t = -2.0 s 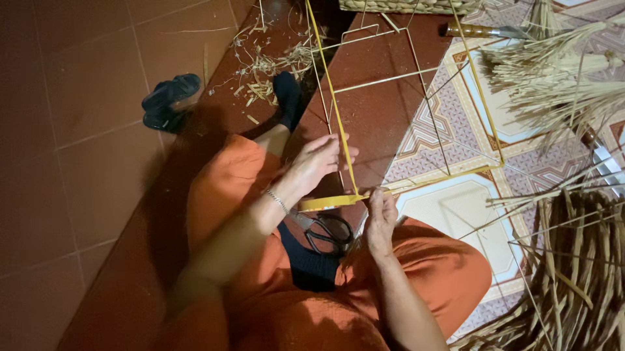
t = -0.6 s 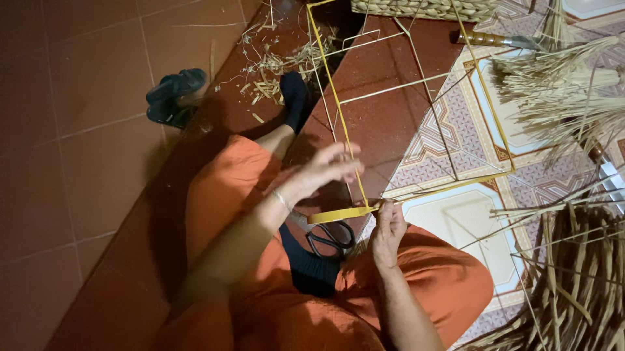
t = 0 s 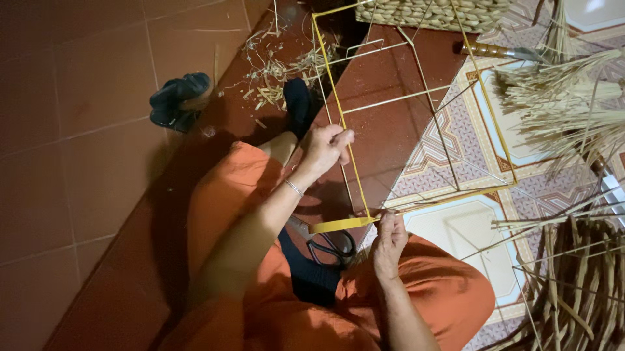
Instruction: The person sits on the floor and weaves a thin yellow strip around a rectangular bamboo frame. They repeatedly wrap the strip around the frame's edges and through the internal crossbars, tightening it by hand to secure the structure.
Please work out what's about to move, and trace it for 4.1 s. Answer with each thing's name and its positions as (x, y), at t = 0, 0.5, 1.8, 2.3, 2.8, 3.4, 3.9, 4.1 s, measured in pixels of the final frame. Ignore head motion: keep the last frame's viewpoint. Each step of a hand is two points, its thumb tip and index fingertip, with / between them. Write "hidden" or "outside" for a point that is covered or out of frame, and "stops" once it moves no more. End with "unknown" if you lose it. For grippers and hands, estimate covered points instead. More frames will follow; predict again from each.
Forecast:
rectangular wire basket frame: (412, 103) (410, 104) (414, 110) (424, 111) (423, 111) (424, 108) (426, 102) (428, 105)
roll of yellow tape: (340, 225) (339, 225) (344, 227) (347, 218) (362, 220) hidden hidden hidden
left hand: (350, 135)/(349, 144) (334, 88)/(342, 81) (330, 55)/(328, 70) (360, 197)/(348, 201) (378, 227)/(377, 219) (376, 224)/(371, 223) (376, 213)/(372, 211) (378, 218)/(378, 207)
right hand: (388, 217)/(379, 220) (388, 215)/(378, 219) (395, 217)/(385, 222) (393, 213)/(382, 212) (394, 215)/(381, 204) (430, 203)/(410, 195) (380, 207)/(368, 195) (388, 200)/(372, 193)

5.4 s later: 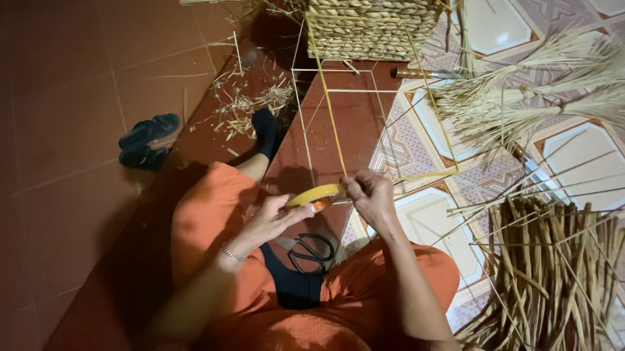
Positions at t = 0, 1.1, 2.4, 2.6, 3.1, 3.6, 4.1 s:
rectangular wire basket frame: (371, 107) (381, 126) (385, 133) (383, 132) (386, 131) (390, 131) (391, 126)
roll of yellow tape: (312, 198) (397, 220) (301, 184) (301, 183) (298, 186) (272, 176) (274, 180)
left hand: (307, 212)/(311, 212) (384, 213)/(391, 213) (328, 195)/(297, 179) (328, 194)/(296, 184) (323, 187)/(316, 179) (333, 193)/(322, 192) (324, 188)/(328, 187)
right hand: (348, 180)/(346, 184) (416, 213)/(408, 214) (420, 213)/(413, 209) (420, 213)/(413, 209) (420, 213)/(413, 209) (421, 215)/(428, 212) (414, 205)/(429, 218)

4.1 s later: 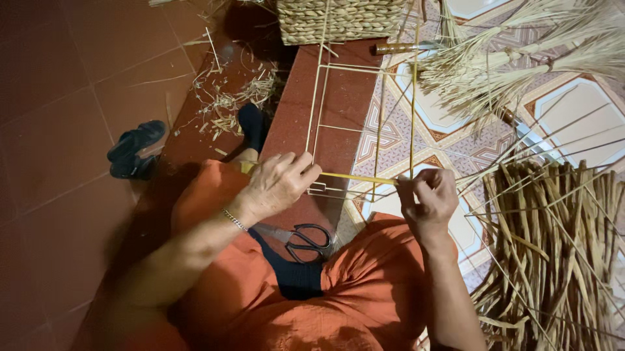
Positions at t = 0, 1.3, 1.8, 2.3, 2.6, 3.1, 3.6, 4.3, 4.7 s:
rectangular wire basket frame: (363, 98) (343, 86) (342, 86) (341, 84) (342, 85) (343, 85) (347, 85) (341, 82) (341, 85)
roll of yellow tape: (250, 170) (282, 190) (281, 190) (281, 189) (281, 189) (282, 189) (284, 191) stops
left hand: (304, 171)/(307, 170) (339, 196)/(343, 184) (346, 195)/(340, 190) (348, 192)/(335, 192) (349, 192)/(336, 191) (347, 193)/(335, 191) (348, 195)/(338, 194) (351, 190)/(337, 189) (350, 189)/(347, 181)
right hand: (398, 177)/(414, 188) (409, 169)/(404, 158) (410, 168)/(400, 170) (380, 172)/(374, 172) (361, 186)/(357, 176) (386, 170)/(377, 164) (430, 158)/(416, 155) (370, 179)/(351, 179) (355, 191)/(343, 184)

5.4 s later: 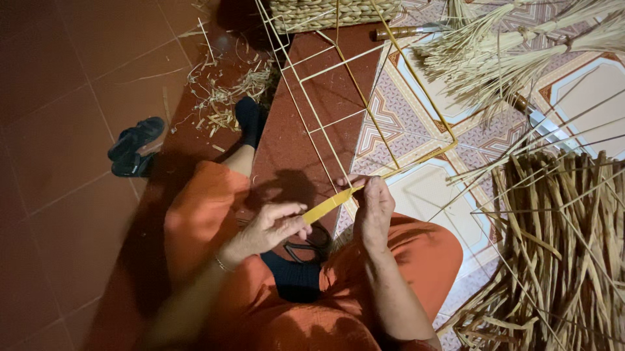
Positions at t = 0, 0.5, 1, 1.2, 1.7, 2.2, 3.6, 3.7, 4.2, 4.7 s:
rectangular wire basket frame: (350, 90) (355, 98) (346, 110) (353, 107) (357, 113) (358, 111) (364, 117) (365, 116) (381, 123) (387, 116)
roll of yellow tape: (298, 220) (344, 206) (418, 207) (428, 197) (423, 192) (405, 189) (342, 154) (331, 151) (255, 122) (214, 112)
left hand: (308, 226)/(310, 226) (354, 235)/(341, 223) (429, 229)/(413, 214) (444, 209)/(428, 196) (436, 202)/(424, 193) (420, 197)/(403, 198) (344, 136)/(337, 146) (333, 132)/(326, 142) (254, 94)/(253, 105) (240, 104)/(215, 99)
right hand: (374, 182)/(357, 188) (411, 188)/(392, 197) (463, 187)/(444, 190) (454, 199)/(451, 190) (473, 195)/(465, 195) (472, 192)/(461, 196) (465, 196)/(470, 203) (463, 196)/(469, 204) (471, 198)/(476, 205) (472, 198)/(473, 212)

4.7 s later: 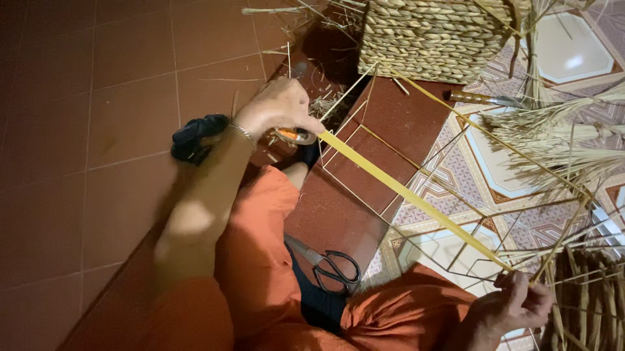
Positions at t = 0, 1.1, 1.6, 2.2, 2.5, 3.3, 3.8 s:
rectangular wire basket frame: (444, 174) (443, 172) (427, 166) (428, 173) (426, 171) (426, 168) (418, 163)
roll of yellow tape: (293, 132) (290, 129) (295, 198) (308, 232) (304, 232) (305, 233) hidden
left hand: (318, 130)/(297, 120) (319, 129)/(316, 123) (314, 192)/(301, 193) (327, 233)/(312, 232) (323, 233)/(310, 229) (308, 234)/(313, 229) (310, 228)/(296, 226)
right hand: (519, 278)/(518, 292) (524, 276)/(525, 287) (566, 229)/(587, 235) (536, 213)/(532, 215) (514, 209)/(515, 209) (492, 208)/(486, 202) (464, 204)/(454, 198)

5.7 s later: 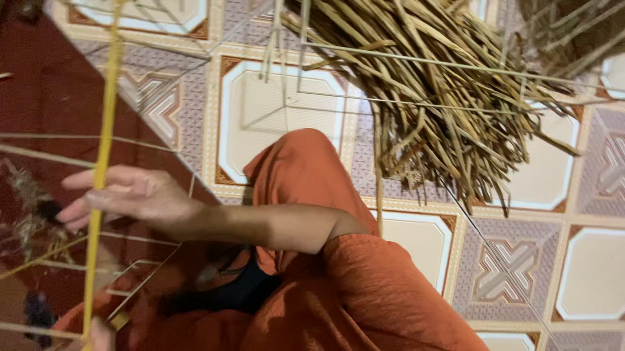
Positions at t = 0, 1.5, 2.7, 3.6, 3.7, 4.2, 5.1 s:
rectangular wire basket frame: (88, 195) (14, 160) (33, 171) (48, 173) (51, 173) (50, 177) (31, 177)
roll of yellow tape: hidden hidden outside (90, 341) (89, 343) outside outside
right hand: (103, 195)/(82, 198) (108, 238)/(111, 237) (133, 155)/(127, 168) (183, 70)/(168, 77) (191, 64)/(177, 71) (206, 43)/(195, 48) (133, 128)/(128, 111)

